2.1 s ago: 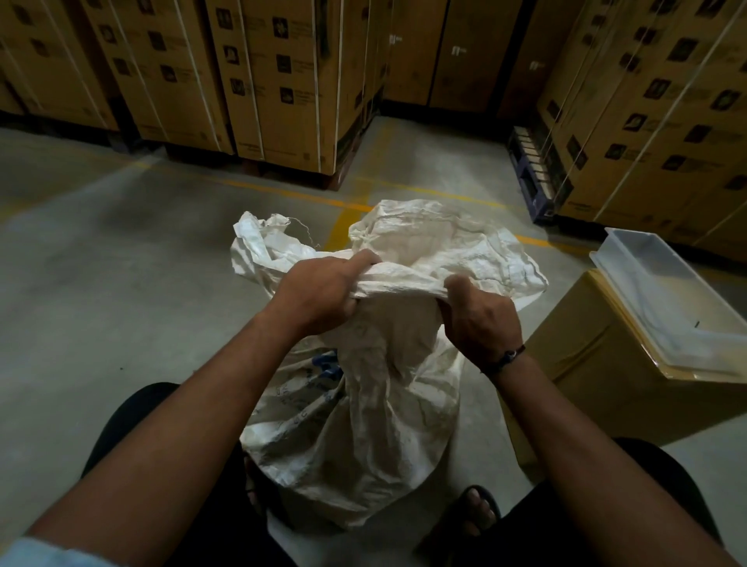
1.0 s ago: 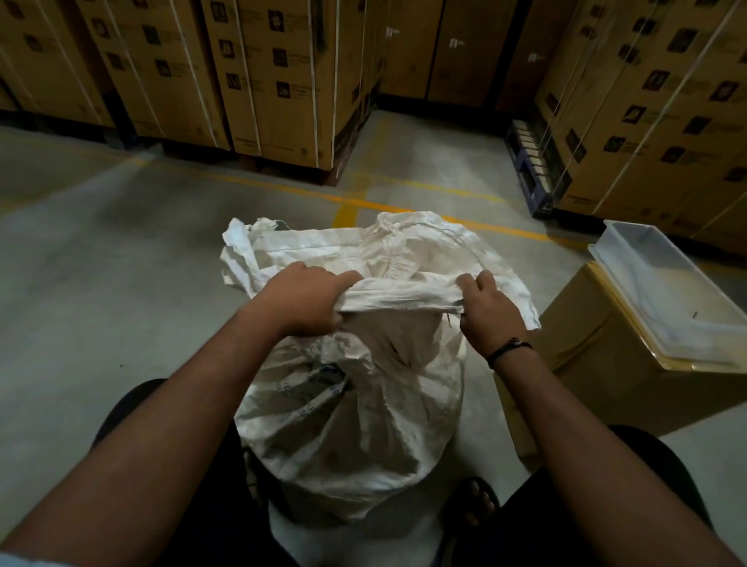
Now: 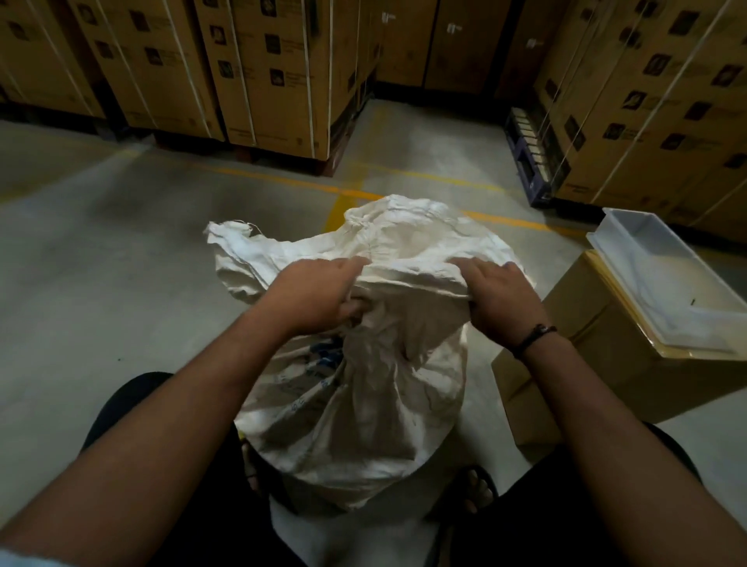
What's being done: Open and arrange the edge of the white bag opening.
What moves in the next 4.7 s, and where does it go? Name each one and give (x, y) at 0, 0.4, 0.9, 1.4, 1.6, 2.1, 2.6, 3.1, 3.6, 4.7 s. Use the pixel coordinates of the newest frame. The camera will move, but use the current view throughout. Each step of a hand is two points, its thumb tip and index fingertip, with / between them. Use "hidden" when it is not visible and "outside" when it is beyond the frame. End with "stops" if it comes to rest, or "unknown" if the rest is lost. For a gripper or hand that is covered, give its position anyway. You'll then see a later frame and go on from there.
white woven sack: (376, 345) (384, 357) (385, 346) (368, 347) (370, 353) (357, 343) (347, 352) (351, 339) (365, 352) (356, 353)
left hand: (366, 296)/(371, 250) (413, 323)/(424, 285) (361, 343)/(350, 314) (375, 332)/(374, 306) (384, 343)/(388, 320) (330, 286)/(313, 276) (388, 392)/(411, 298) (342, 282)/(369, 265) (374, 337)/(366, 337) (372, 387)/(379, 335)
right hand: (464, 294)/(453, 259) (411, 320)/(414, 278) (433, 309)/(441, 286) (406, 352)/(419, 257) (406, 358)/(402, 268) (419, 327)/(408, 313) (425, 319)/(423, 288) (401, 348)/(409, 293) (416, 319)/(410, 299) (404, 354)/(388, 331)

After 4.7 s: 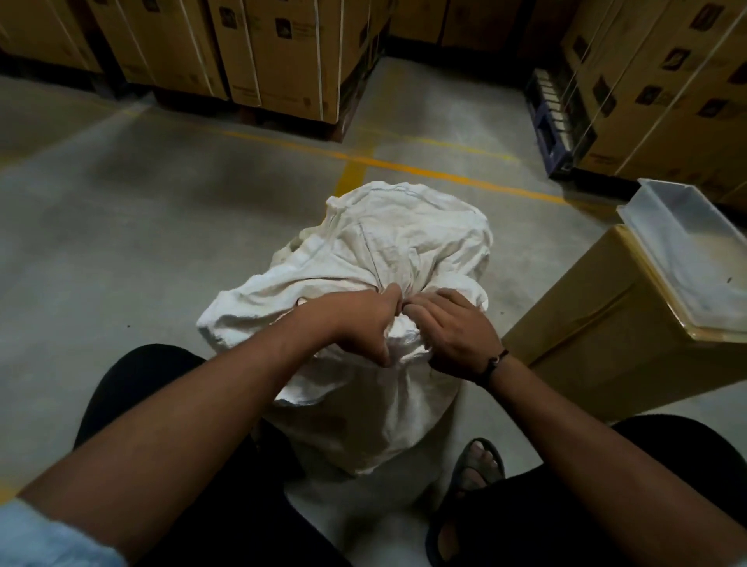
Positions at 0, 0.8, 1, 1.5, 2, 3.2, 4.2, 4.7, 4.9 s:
white woven sack: (371, 327) (378, 309) (375, 314) (377, 318) (374, 327) (373, 333) (361, 340) stops
left hand: (388, 363)/(396, 309) (411, 370)/(379, 343) (390, 366)/(390, 343) (352, 346)/(366, 317) (394, 402)/(390, 361) (426, 457)/(411, 412) (351, 286)/(353, 267) (340, 289)/(326, 290) (348, 283)/(349, 275)
right hand: (422, 329)/(405, 306) (419, 332)/(421, 325) (419, 380)/(409, 325) (453, 313)/(462, 305) (435, 398)/(408, 312) (423, 341)/(471, 307) (417, 277)/(445, 238) (434, 293)/(458, 290) (430, 281)/(432, 264)

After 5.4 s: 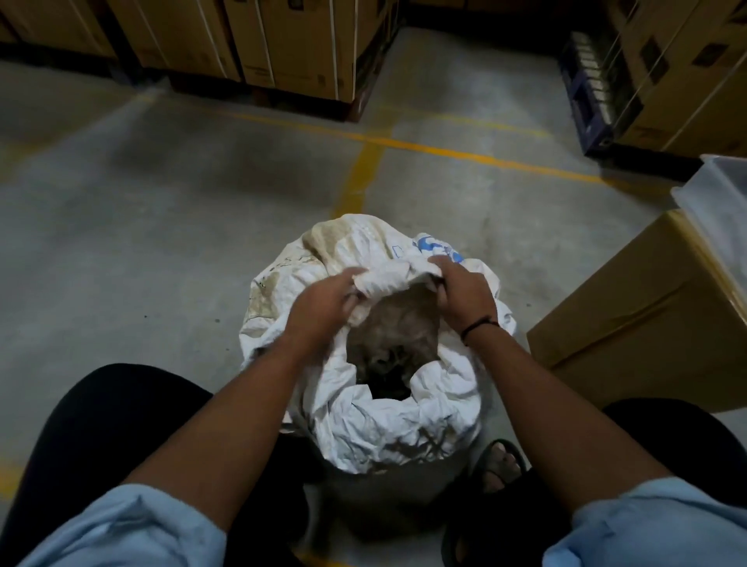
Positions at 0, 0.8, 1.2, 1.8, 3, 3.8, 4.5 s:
white woven sack: (377, 343) (370, 351) (369, 356) (368, 343) (377, 349) (367, 351) (367, 354)
left hand: (360, 295)/(364, 270) (345, 287)/(328, 299) (358, 317)/(326, 333) (277, 242)/(299, 243) (356, 315)/(378, 303) (327, 326)/(349, 296) (335, 330)/(346, 297)
right hand: (435, 281)/(432, 262) (410, 282)/(412, 247) (334, 459)/(376, 382) (351, 387)/(393, 306) (355, 390)/(385, 290) (325, 396)/(353, 298) (352, 336)/(353, 276)

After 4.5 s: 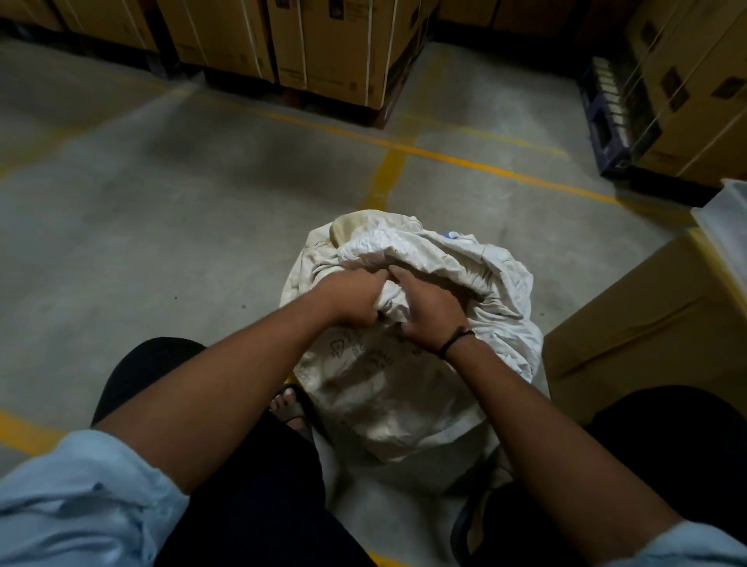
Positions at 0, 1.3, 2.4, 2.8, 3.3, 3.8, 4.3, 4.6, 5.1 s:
white woven sack: (405, 339) (410, 337) (406, 338) (414, 336) (412, 332) (417, 331) (403, 324) (402, 327) (413, 339)
left hand: (377, 314)/(387, 286) (358, 365)/(380, 297) (406, 419)/(398, 379) (411, 401)/(408, 370) (416, 311)/(418, 233) (419, 266)/(409, 251) (408, 237)/(378, 239) (415, 254)/(398, 249) (401, 230)/(403, 241)
right hand: (393, 321)/(396, 267) (426, 361)/(424, 351) (422, 396)/(421, 377) (465, 327)/(482, 284) (451, 292)/(503, 244) (476, 263)/(471, 264) (465, 257)/(470, 236) (457, 283)/(471, 267) (470, 262)/(469, 268)

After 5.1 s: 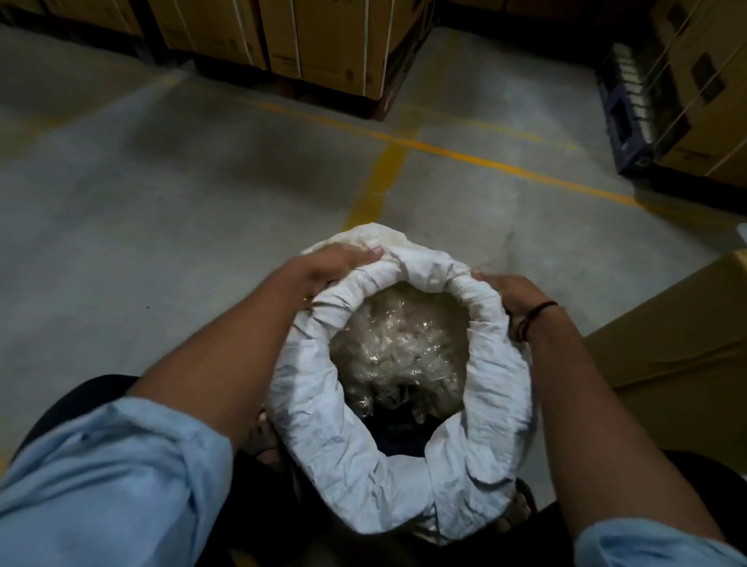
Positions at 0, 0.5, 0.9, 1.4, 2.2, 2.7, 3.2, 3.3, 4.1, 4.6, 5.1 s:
white woven sack: (397, 376) (384, 370) (389, 373) (400, 364) (393, 381) (397, 383) (394, 380) (392, 378) (392, 402) (390, 380) (394, 378)
left hand: (384, 248)/(387, 260) (377, 261)/(363, 266) (371, 311)/(364, 269) (351, 259)/(338, 279) (501, 447)/(462, 393) (431, 478)/(454, 386) (425, 459)/(432, 439) (417, 475)/(432, 439) (339, 427)/(369, 411) (340, 481)/(381, 425) (352, 421)/(374, 380)
right hand: (468, 284)/(466, 291) (463, 273)/(474, 263) (438, 332)/(472, 292) (483, 304)/(501, 301) (461, 353)/(556, 372) (525, 345)/(511, 358) (495, 356)/(563, 396) (463, 368)/(549, 398) (411, 417)/(435, 345) (413, 469)/(401, 437) (438, 457)/(433, 425)

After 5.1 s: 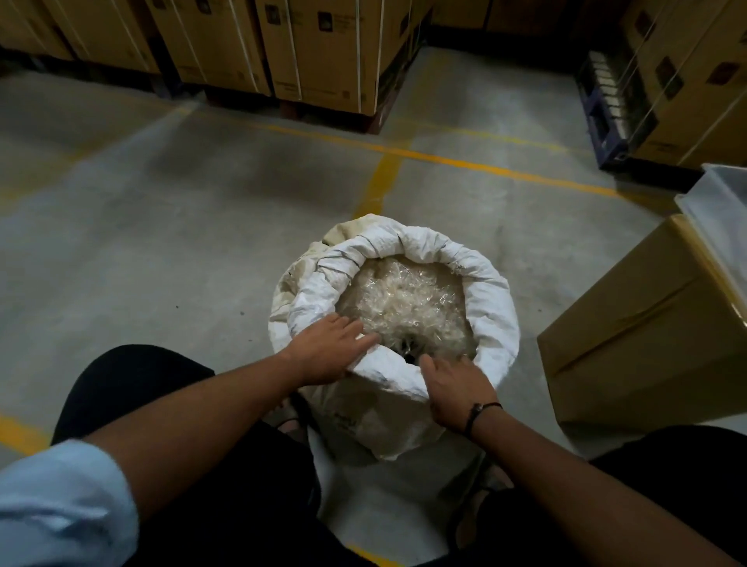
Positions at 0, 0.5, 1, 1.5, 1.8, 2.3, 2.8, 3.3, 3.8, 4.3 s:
white woven sack: (393, 333) (388, 327) (394, 314) (392, 312) (393, 313) (382, 304) (392, 329) (396, 335) (395, 323) (398, 302)
left hand: (361, 368)/(377, 336) (368, 310)/(353, 260) (346, 268)/(354, 225) (351, 249)/(350, 221) (391, 288)/(396, 278) (405, 378)/(387, 372) (380, 352)/(343, 337) (387, 326)/(381, 313) (400, 288)/(399, 254) (396, 278)/(393, 237)
right hand: (433, 394)/(427, 370) (455, 297)/(489, 261) (475, 258)/(495, 254) (472, 253)/(493, 222) (418, 271)/(413, 258) (414, 241)/(421, 226) (444, 334)/(470, 344) (421, 317)/(428, 306) (417, 298)/(426, 259) (418, 262)/(429, 241)

